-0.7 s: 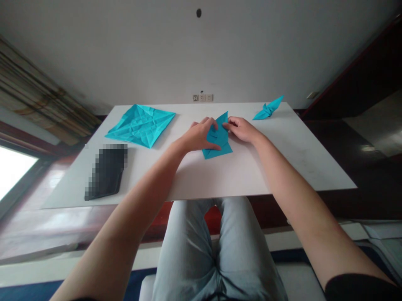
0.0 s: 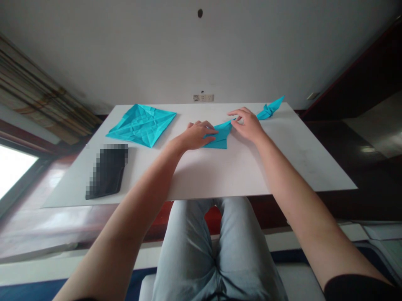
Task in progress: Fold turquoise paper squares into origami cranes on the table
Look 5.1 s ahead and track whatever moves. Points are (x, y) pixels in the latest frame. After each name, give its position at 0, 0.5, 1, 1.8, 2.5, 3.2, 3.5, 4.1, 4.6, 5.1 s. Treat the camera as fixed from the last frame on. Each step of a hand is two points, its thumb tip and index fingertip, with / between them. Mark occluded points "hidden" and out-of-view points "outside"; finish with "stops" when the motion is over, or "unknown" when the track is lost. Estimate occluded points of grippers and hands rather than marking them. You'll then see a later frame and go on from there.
partly folded turquoise origami paper: (218, 135) (217, 134) (219, 134) (222, 146) (219, 138) (219, 128) (219, 127) (220, 123) (221, 129) (219, 116)
left hand: (214, 139)/(219, 135) (213, 131)/(216, 134) (214, 142)/(215, 128) (220, 141)/(214, 139) (218, 133)/(212, 124) (212, 120)/(213, 117) (211, 116)/(215, 120) (217, 114)/(214, 123) (213, 125)/(211, 120) (225, 119)/(220, 120)
right hand: (230, 121)/(226, 116) (217, 134)/(214, 125) (222, 126)/(223, 119) (226, 116)/(230, 106) (220, 126)/(221, 128) (225, 119)/(225, 117) (229, 119)/(224, 121) (224, 119)/(225, 114) (223, 121)/(231, 124) (225, 112)/(222, 120)

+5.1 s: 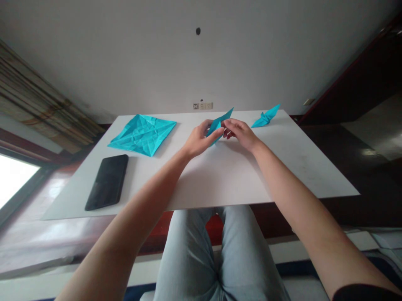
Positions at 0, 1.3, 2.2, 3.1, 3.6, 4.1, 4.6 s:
partly folded turquoise origami paper: (218, 125) (217, 146) (219, 143) (221, 136) (221, 137) (219, 140) (218, 141)
left hand: (223, 127)/(218, 128) (215, 159)/(220, 141) (209, 137)/(211, 135) (212, 140)/(210, 132) (210, 144)/(214, 137) (213, 144)/(213, 135) (214, 144)/(213, 133)
right hand: (223, 122)/(220, 129) (221, 140)/(219, 140) (220, 142)/(225, 142) (224, 137)/(222, 133) (218, 132)/(224, 130) (224, 137)/(222, 132) (219, 145)/(221, 135)

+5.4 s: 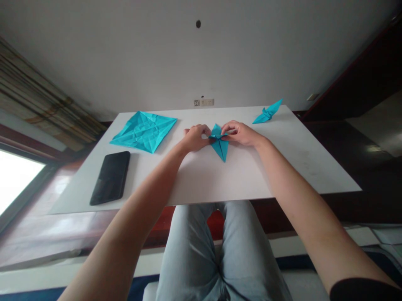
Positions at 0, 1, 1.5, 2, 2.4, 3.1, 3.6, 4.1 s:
partly folded turquoise origami paper: (219, 141) (221, 126) (221, 127) (211, 135) (213, 146) (214, 147) stops
left hand: (212, 141)/(209, 136) (216, 124)/(208, 116) (208, 119)/(215, 120) (211, 130)/(210, 123) (217, 143)/(217, 137) (211, 142)/(213, 141) (211, 146)/(216, 147) (216, 156)/(216, 147)
right hand: (220, 140)/(223, 136) (222, 123)/(227, 114) (225, 118)/(221, 119) (218, 132)/(219, 131) (218, 138)/(221, 134) (218, 142)/(220, 140) (220, 145)/(220, 144) (220, 154)/(219, 145)

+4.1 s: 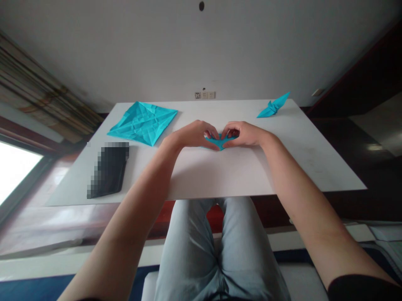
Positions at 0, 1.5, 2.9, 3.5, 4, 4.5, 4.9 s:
left hand: (218, 151)/(218, 141) (216, 144)/(216, 138) (216, 143)/(217, 138) (216, 143)/(220, 142) (212, 143)/(219, 138) (214, 144)/(219, 140) (218, 146)/(219, 146)
right hand: (223, 149)/(221, 139) (220, 145)/(220, 138) (217, 141)/(220, 137) (219, 146)/(224, 140) (221, 146)/(223, 139) stops

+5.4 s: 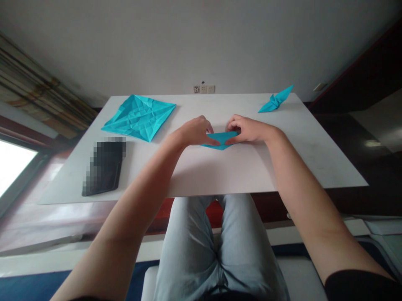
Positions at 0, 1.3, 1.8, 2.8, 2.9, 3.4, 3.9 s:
partly folded turquoise origami paper: (221, 139) (222, 133) (218, 131) (222, 132) stops
left hand: (217, 145)/(212, 136) (214, 139)/(217, 134) (217, 139)/(218, 134) (218, 133)/(220, 131) stops
right hand: (224, 145)/(228, 136) (225, 142)/(229, 132) (222, 139)/(226, 136) (222, 128)/(223, 127) (223, 129)/(224, 128) stops

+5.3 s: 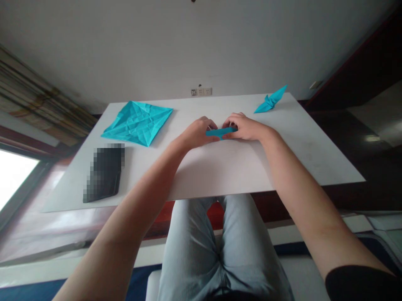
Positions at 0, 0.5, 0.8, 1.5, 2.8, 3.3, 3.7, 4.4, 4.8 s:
partly folded turquoise origami paper: (220, 132) (221, 125) (224, 109) (224, 118) (218, 115) (219, 114) (217, 117) (219, 113) (221, 113)
left hand: (218, 139)/(216, 132) (217, 133)/(214, 128) (226, 116)/(214, 119) (218, 117)/(224, 114) (220, 113)/(207, 109) (222, 117)/(220, 107) (220, 109)/(213, 115) (220, 111)/(211, 114) (222, 124)/(214, 110)
right hand: (222, 140)/(223, 132) (220, 130)/(225, 118) (222, 111)/(224, 112) (225, 106)/(227, 104) (220, 113)/(223, 100) (217, 119)/(216, 106) (217, 116)/(219, 115) (221, 112)/(225, 113) (222, 110)/(230, 110)

